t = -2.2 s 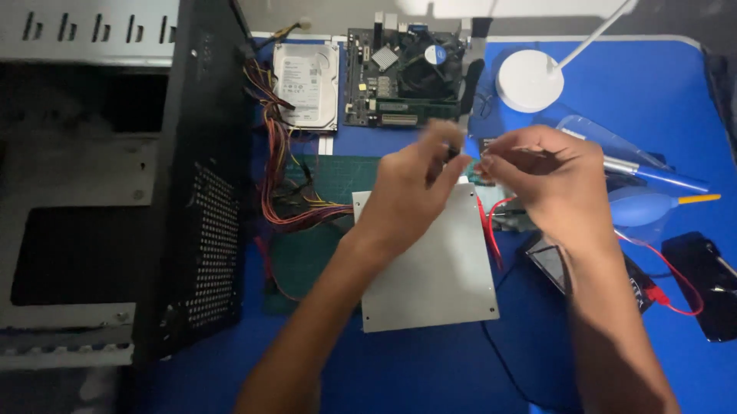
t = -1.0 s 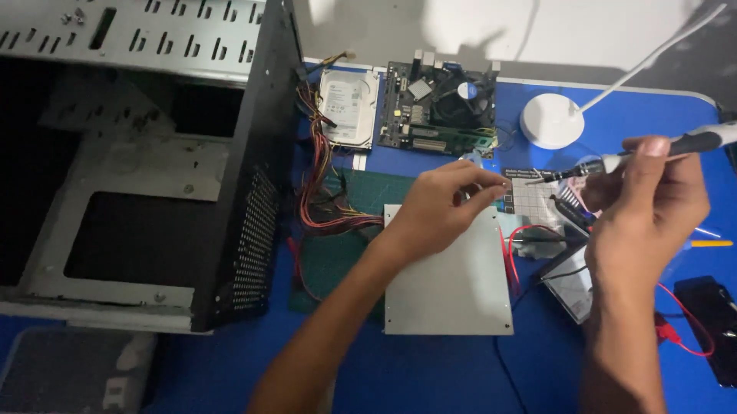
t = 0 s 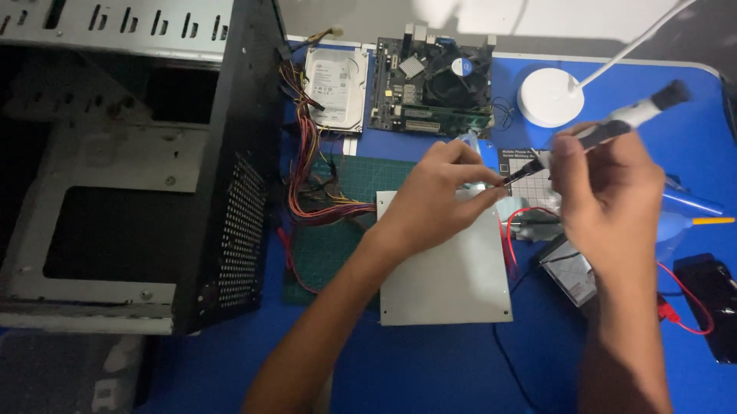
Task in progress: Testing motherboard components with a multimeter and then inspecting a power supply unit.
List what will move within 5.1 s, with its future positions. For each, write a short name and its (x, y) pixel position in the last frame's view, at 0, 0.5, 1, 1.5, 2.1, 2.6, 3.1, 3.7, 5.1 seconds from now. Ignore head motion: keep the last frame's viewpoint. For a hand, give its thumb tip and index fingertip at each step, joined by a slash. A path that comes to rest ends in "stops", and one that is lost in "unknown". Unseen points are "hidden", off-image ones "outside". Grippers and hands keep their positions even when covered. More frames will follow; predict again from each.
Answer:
black and white precision screwdriver: (597, 136) (609, 134) (524, 199) (513, 206) (526, 200) (543, 173) (537, 164) (585, 155) (634, 161)
left hand: (503, 195)/(501, 187) (495, 207)/(496, 185) (502, 230)/(492, 185) (512, 231)/(485, 190) (515, 236)/(500, 199) (512, 230)/(500, 188) (501, 187)/(509, 171) (502, 179)/(508, 170) (508, 192)/(525, 185)
right hand: (567, 137)/(561, 149) (585, 132)/(584, 152) (515, 223)/(541, 236) (507, 226)/(533, 234) (520, 218)/(532, 228) (519, 196)/(514, 198) (508, 183)/(507, 180) (590, 127)/(543, 162) (608, 141)/(574, 164)

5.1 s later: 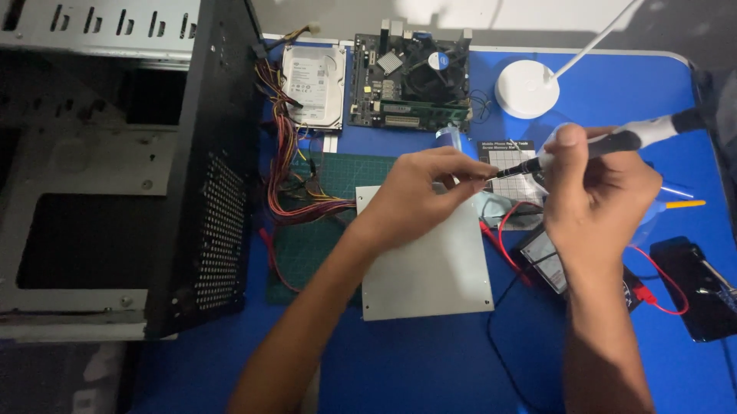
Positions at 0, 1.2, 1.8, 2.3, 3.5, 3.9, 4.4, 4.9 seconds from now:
black and white precision screwdriver: (599, 146) (599, 144) (596, 142) (553, 148) (520, 157) (525, 158) (512, 159) (514, 152)
tiny metal screw: (492, 176) (481, 175) (478, 190) (474, 187) hidden hidden hidden hidden
left hand: (483, 182)/(498, 174) (479, 179)/(489, 163) (475, 212)/(476, 160) (482, 221)/(476, 183) (478, 195)/(476, 193) (478, 196)/(479, 187) (473, 195)/(472, 189) (474, 192)/(467, 198)
right hand: (573, 127)/(545, 151) (576, 123)/(542, 159) (572, 122)/(546, 158) (516, 137)/(524, 185) (464, 149)/(502, 180) (485, 170)/(510, 159) (492, 178)/(500, 165) (489, 181)/(502, 180)

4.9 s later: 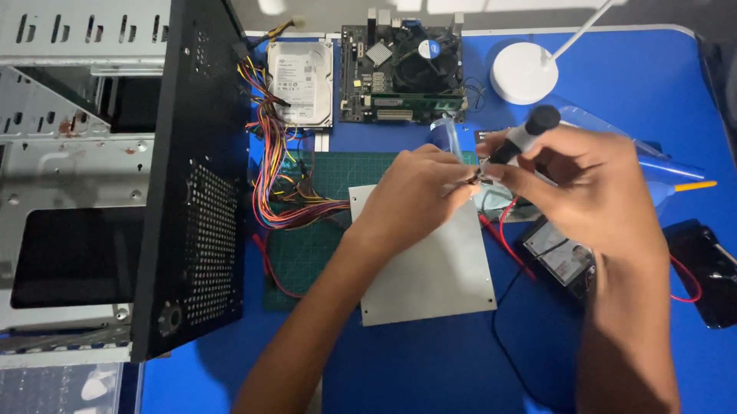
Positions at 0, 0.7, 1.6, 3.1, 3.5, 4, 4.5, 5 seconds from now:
black and white precision screwdriver: (514, 144) (542, 157) (540, 149) (512, 156) (496, 141) (502, 162) (506, 145) (577, 96)
left hand: (474, 187)/(466, 193) (486, 189)/(504, 171) (490, 185)/(503, 172) (488, 188)/(507, 141) (480, 181)/(494, 168) (486, 186)/(492, 168) (481, 186)/(493, 154) (471, 189)/(476, 182)
right hand: (488, 176)/(502, 174) (466, 150)/(532, 163) (496, 169)/(520, 144) (483, 180)/(494, 161) (494, 177)/(498, 156) (478, 182)/(506, 165) (470, 179)/(485, 177) (540, 104)/(545, 139)

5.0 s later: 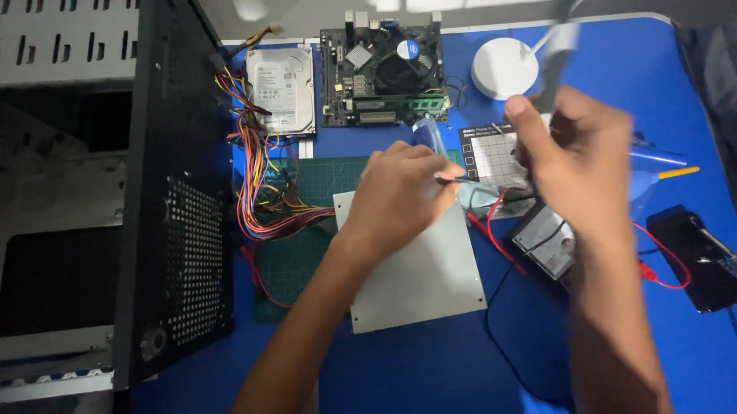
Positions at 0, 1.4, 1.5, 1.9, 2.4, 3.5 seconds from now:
black and white precision screwdriver: (549, 90) (464, 118) (463, 121) (450, 137) (444, 146) (453, 144)
small clear bottle with blue label: (427, 135) (427, 135) (427, 135) (401, 141) hidden hidden
left hand: (453, 187)/(458, 179) (437, 168)/(436, 154) (434, 165)/(429, 156) (427, 162)/(422, 157) (423, 156)/(420, 153) (425, 165)/(423, 156)
right hand: (513, 100)/(522, 134) (460, 138)/(469, 135) (460, 141)/(468, 141) (444, 155)/(447, 147) (449, 166)/(446, 154) (453, 166)/(459, 154)

